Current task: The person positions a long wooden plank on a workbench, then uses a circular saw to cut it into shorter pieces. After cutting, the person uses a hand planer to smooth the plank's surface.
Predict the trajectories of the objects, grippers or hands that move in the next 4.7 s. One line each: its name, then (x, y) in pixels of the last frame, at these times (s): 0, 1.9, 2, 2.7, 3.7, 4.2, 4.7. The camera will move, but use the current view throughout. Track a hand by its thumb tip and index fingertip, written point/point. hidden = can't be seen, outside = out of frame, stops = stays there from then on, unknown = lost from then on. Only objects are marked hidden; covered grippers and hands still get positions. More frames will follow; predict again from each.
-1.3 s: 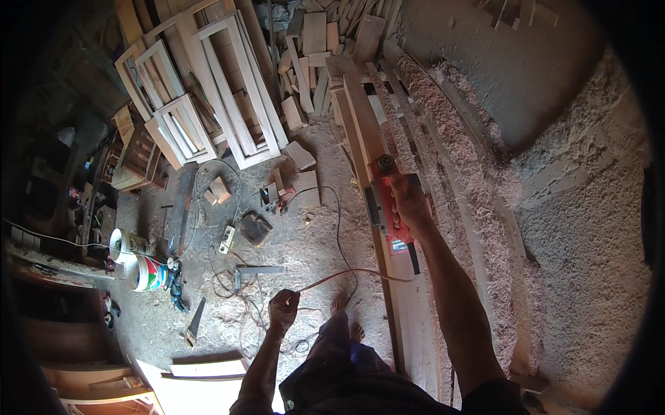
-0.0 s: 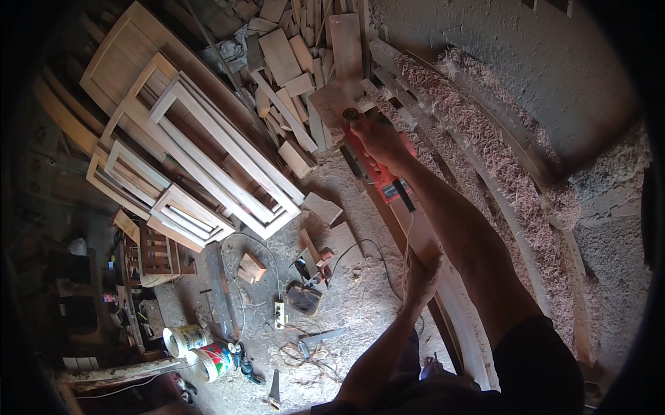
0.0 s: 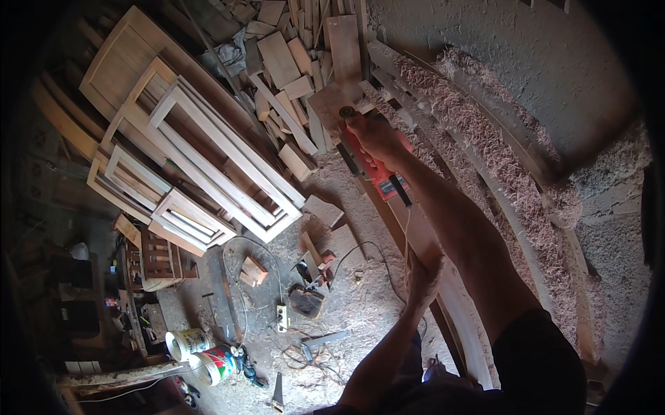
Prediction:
red electric planer: (372, 156) outside outside outside outside outside outside
orange power cord: (406, 252) outside outside hidden hidden hidden hidden
left hand: (445, 254)/(415, 235) outside outside outside stops
right hand: (347, 121)/(355, 140) outside outside outside outside stops

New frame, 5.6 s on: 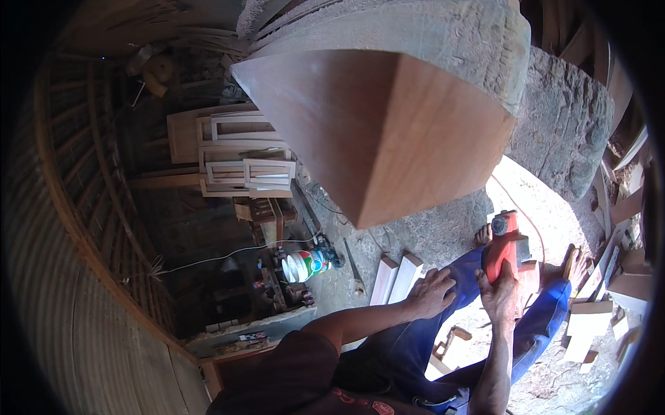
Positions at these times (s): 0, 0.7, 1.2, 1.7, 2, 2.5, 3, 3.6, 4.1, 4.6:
red electric planer: (509, 254) (219, 166) (222, 88) (210, 95) (220, 82) (217, 79) (220, 76) (220, 75) stops
orange power cord: (516, 205) (506, 325) (441, 269) (469, 287) (450, 248) (354, 166) (289, 162) (260, 145) (272, 114) (270, 83)
left hand: (452, 297)/(451, 282) (478, 326)/(482, 310) (400, 273)/(397, 270) (420, 275)/(417, 270) (397, 252)/(402, 251) (338, 196)/(345, 212) (283, 176)/(284, 193) (256, 157)/(258, 168) (276, 125)/(270, 123) (260, 62)/(266, 70)
right hand: (479, 273)/(497, 264) (207, 228)/(244, 186) (189, 106)/(258, 77) (178, 111)/(238, 104) (198, 90)/(246, 82) (200, 84)/(232, 79) (206, 80)/(230, 77) (209, 79)/(226, 76) (213, 76)/(226, 75) (214, 75)/(225, 73)

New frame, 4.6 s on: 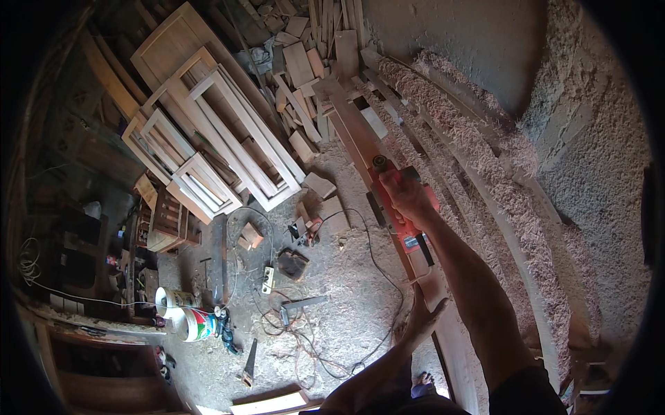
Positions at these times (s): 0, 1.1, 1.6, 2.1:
red electric planer: (397, 199) (346, 105) (483, 352) outside
orange power cord: (407, 293) (389, 213) (431, 366) outside
left hand: (447, 300)/(423, 278) (431, 241)/(401, 232) (421, 366)/(420, 353) outside
right hand: (381, 175)/(383, 185) (335, 101)/(340, 106) (508, 354)/(494, 353) unknown

